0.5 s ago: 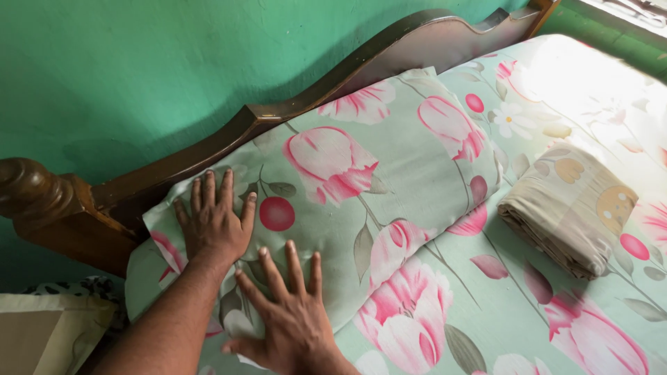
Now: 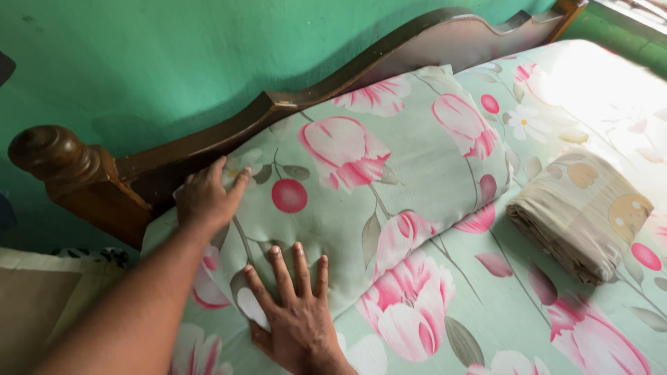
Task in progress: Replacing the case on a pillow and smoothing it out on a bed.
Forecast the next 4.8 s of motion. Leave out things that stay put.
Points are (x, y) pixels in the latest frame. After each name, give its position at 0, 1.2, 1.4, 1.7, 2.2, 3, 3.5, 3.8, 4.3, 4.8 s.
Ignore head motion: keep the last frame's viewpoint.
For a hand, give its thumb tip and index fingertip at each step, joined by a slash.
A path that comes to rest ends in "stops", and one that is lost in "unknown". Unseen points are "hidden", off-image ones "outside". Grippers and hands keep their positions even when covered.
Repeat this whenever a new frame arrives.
green floral pillow: (349, 182) (341, 197) (344, 193) (346, 200) stops
beige checked pillow: (52, 307) (52, 307) (52, 307) (52, 307) (52, 307) (52, 307) (52, 307) (29, 364) outside (152, 275)
left hand: (247, 171)/(219, 156) (204, 185)/(209, 201) (198, 190)/(199, 212) (202, 210)/(178, 222) (245, 211)/(213, 156) outside outside outside outside outside
right hand: (254, 330)/(249, 266) (268, 270)/(297, 214) (275, 239)/(304, 185) (277, 259)/(303, 191) (319, 216)/(359, 175) outside outside outside outside outside

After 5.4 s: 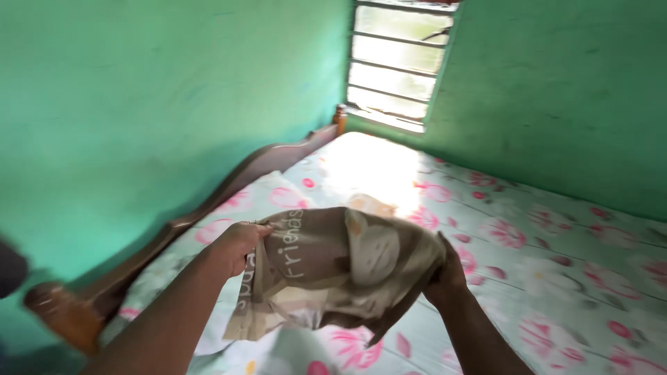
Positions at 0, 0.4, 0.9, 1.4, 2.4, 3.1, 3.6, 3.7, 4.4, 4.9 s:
beige checked pillow: (333, 271) (382, 275) (424, 278) (466, 271) (435, 338) (431, 322) (433, 326) (434, 325) (438, 319) (451, 306)
left hand: (270, 224)/(278, 231) (346, 221)/(349, 223) (362, 170)/(372, 179) (433, 166)/(435, 165) (360, 328)/(360, 325) (427, 304)/(426, 276) (428, 339)/(427, 316) (433, 367)/(436, 343) (448, 302)/(446, 296) (468, 271)/(464, 267)
right hand: (434, 234)/(408, 234) (521, 250)/(502, 250) (599, 253)/(574, 254) (654, 261)/(644, 248) outside (457, 329)/(480, 315) (473, 362)/(495, 353) (472, 367)/(494, 358) (419, 370)/(427, 353) (448, 336)/(447, 342)

